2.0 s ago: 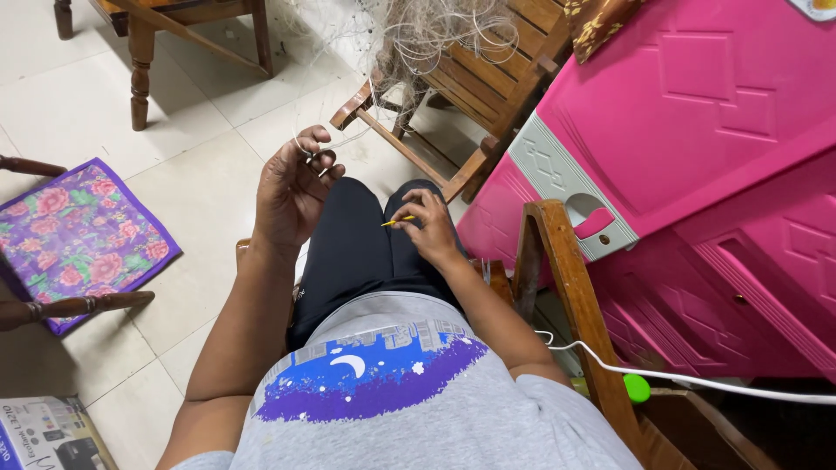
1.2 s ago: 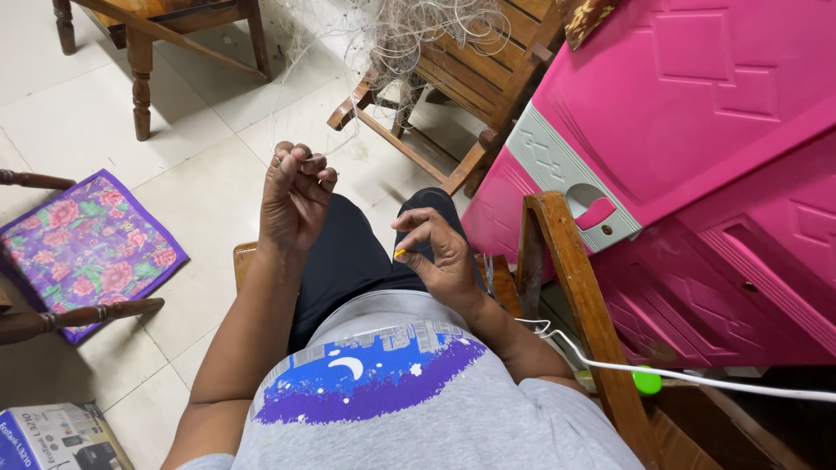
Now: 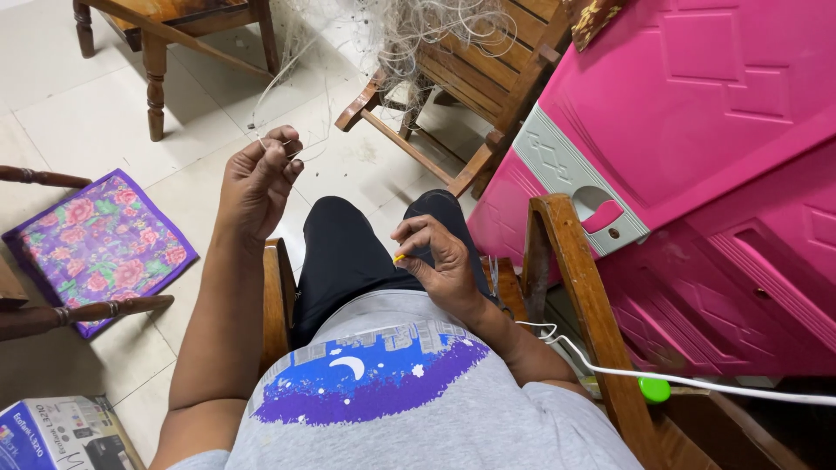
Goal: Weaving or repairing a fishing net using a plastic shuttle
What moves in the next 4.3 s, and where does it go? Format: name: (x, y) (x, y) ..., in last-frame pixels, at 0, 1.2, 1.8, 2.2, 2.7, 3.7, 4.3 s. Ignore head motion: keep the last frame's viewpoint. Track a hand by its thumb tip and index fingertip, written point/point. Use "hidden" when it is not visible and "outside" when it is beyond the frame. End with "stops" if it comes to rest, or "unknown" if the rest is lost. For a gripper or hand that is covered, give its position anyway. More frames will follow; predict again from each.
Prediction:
yellow plastic netting shuttle: (400, 258) (400, 259) (400, 259) (399, 264) (462, 291) (389, 123) (391, 196)
translucent nylon fishing net: (409, 31) (399, 24) (400, 25) (395, 18) (389, 19) (392, 26) (385, 32)
left hand: (283, 148)/(286, 152) (260, 154)/(261, 155) (279, 138)/(282, 137) (235, 139)/(243, 147) (227, 137)/(235, 132) (243, 164)/(247, 155) (244, 155)/(246, 128)
right hand: (394, 258)/(396, 254) (394, 258)/(396, 255) (395, 259)/(397, 256) (395, 264)/(397, 261) (470, 322)/(476, 311) (360, 103)/(347, 103) (366, 179)/(359, 168)

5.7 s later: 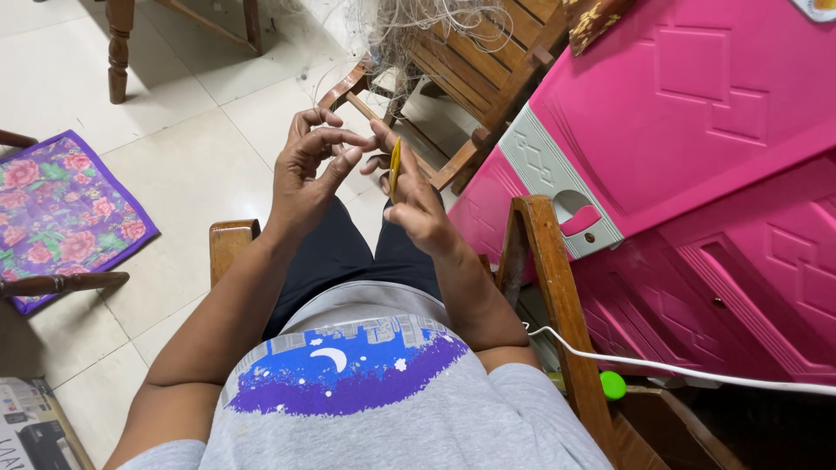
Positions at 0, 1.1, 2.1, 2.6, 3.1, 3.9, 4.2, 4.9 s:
yellow plastic netting shuttle: (395, 170) (575, 158) (551, 165) (388, 182) (354, 186) (341, 172) (291, 191) (275, 178)
translucent nylon fishing net: (408, 26) (426, 22) (412, 26) (382, 31) (384, 33) (394, 36) (392, 33) (386, 36)
left hand: (358, 149)/(363, 136) (263, 111)/(261, 108) (270, 112)/(270, 109) (252, 109)/(256, 106) (324, 142)/(330, 138) (324, 134)/(336, 147) (284, 115)/(306, 135) (273, 109)/(287, 123)
right hand: (387, 219)/(378, 124) (605, 163)/(587, 154) (581, 159)/(566, 163) (389, 191)/(376, 184) (354, 192)/(340, 189) (349, 160)/(330, 152) (342, 186)/(338, 152) (318, 197)/(322, 216)

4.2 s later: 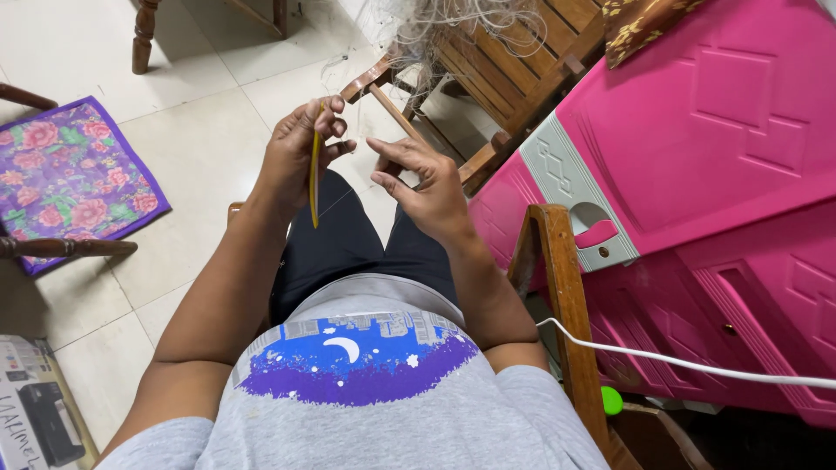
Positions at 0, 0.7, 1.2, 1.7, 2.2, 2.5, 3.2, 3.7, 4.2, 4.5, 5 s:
yellow plastic netting shuttle: (315, 176) (301, 162) (322, 172) (328, 184) (333, 165) (323, 189) (371, 108) (376, 99) (341, 126) (383, 133) (428, 231)
translucent nylon fishing net: (434, 26) (427, 28) (432, 16) (439, 7) (440, 9) (445, 6) outside outside outside outside outside
left hand: (316, 99)/(336, 122) (306, 92)/(318, 108) (330, 106)/(360, 115) (350, 118)/(353, 148) (333, 116)/(366, 88) (358, 138)/(363, 102) (361, 128)/(364, 118) (363, 125)/(364, 117) (330, 107)/(345, 107) (366, 138)/(370, 134) (298, 118)/(288, 97)
right hand: (368, 177)/(368, 141) (343, 185)/(345, 205) (338, 168)/(325, 120) (348, 148)/(342, 119) (344, 132)/(342, 116) (349, 131)/(363, 123) (376, 103)/(380, 97) (382, 98)/(386, 98) (370, 137)/(377, 139) (362, 175)/(370, 138) (450, 231)/(417, 238)

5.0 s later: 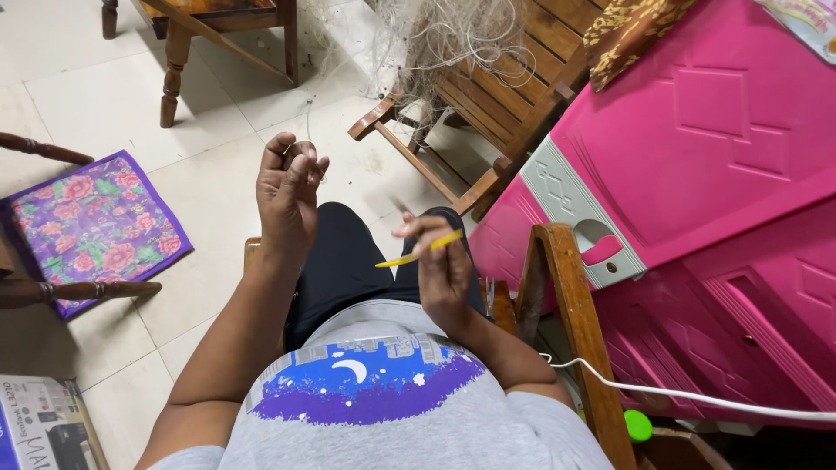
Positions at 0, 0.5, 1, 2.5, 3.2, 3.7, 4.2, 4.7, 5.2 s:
yellow plastic netting shuttle: (421, 251) (381, 258) (366, 276) (383, 199) (451, 180) (432, 192) (434, 167) (437, 162) (360, 153)
translucent nylon fishing net: (428, 39) (419, 43) (419, 37) (435, 34) (430, 35) (427, 32) (429, 33) (434, 35) (445, 32)
left hand: (300, 157)/(291, 139) (303, 155)/(312, 132) (307, 143)/(319, 145) (319, 165)/(300, 152) (300, 144)/(284, 145) (302, 151)/(278, 146) (303, 151)/(274, 156) (315, 162)/(283, 170) (331, 178)/(301, 183)
right hand: (440, 249)/(411, 258) (392, 243)/(378, 244) (372, 242)/(359, 242) (388, 171)/(381, 164) (464, 189)/(469, 178) (431, 187)/(429, 186) (439, 179)/(439, 169) (439, 173)/(439, 166) (360, 157)/(359, 148)

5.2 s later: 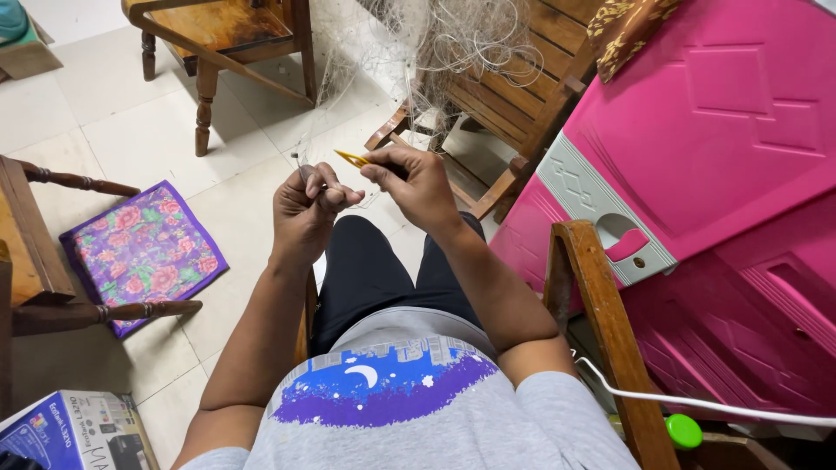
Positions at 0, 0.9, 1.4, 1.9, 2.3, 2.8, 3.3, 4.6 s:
yellow plastic netting shuttle: (362, 163) (488, 201) (433, 242) (361, 276) (355, 187) (355, 223) (418, 261) (451, 248)
translucent nylon fishing net: (436, 39) (433, 46) (419, 47) (422, 57) (425, 57) (427, 58) (412, 54) (418, 58)
left hand: (339, 190)/(311, 196) (337, 189)/(315, 197) (307, 186)/(287, 189) (338, 199)/(312, 199) (338, 200)/(314, 196) (353, 200)/(329, 200) (320, 181)/(299, 184) (325, 172)/(301, 196)
right hand: (362, 167)/(361, 159) (504, 201)/(500, 191) (424, 248)/(402, 237) (350, 289)/(326, 251) (355, 187)/(348, 179) (350, 240)/(347, 234) (386, 239)/(373, 224) (397, 243)/(395, 235)

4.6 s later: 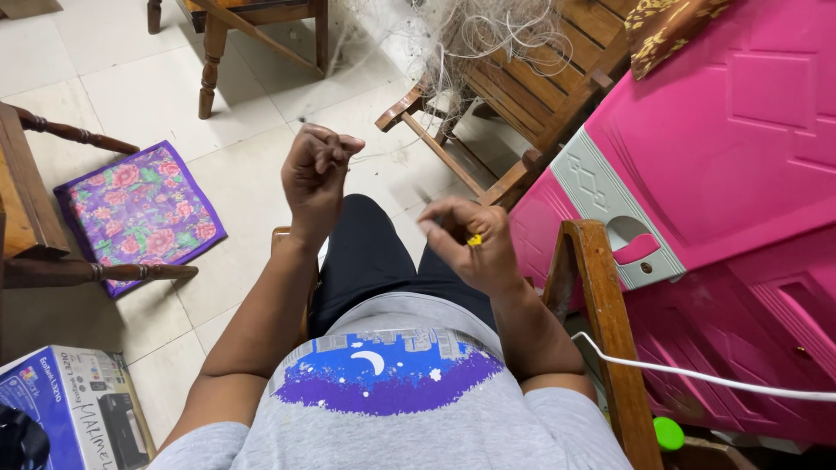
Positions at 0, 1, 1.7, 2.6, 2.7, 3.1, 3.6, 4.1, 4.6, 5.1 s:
yellow plastic netting shuttle: (474, 240) (436, 110) (385, 158) (502, 241) (515, 236) (428, 296) (413, 158) (395, 167) (433, 205) (542, 177)
left hand: (346, 148)/(320, 171) (345, 143)/(344, 150) (360, 149)/(356, 152) (332, 135)/(330, 133) (335, 137)/(334, 134) (392, 189)/(378, 167) (367, 164)/(355, 160) (380, 167)/(371, 160) (375, 158)/(354, 156) (329, 139)/(312, 137)
right hand: (419, 230)/(417, 222) (386, 115)/(388, 95) (358, 162)/(335, 174) (465, 226)/(456, 221) (484, 220)/(472, 217) (394, 289)/(371, 268) (404, 157)/(400, 149) (392, 167)/(395, 159) (450, 236)/(447, 223) (541, 186)/(536, 175)

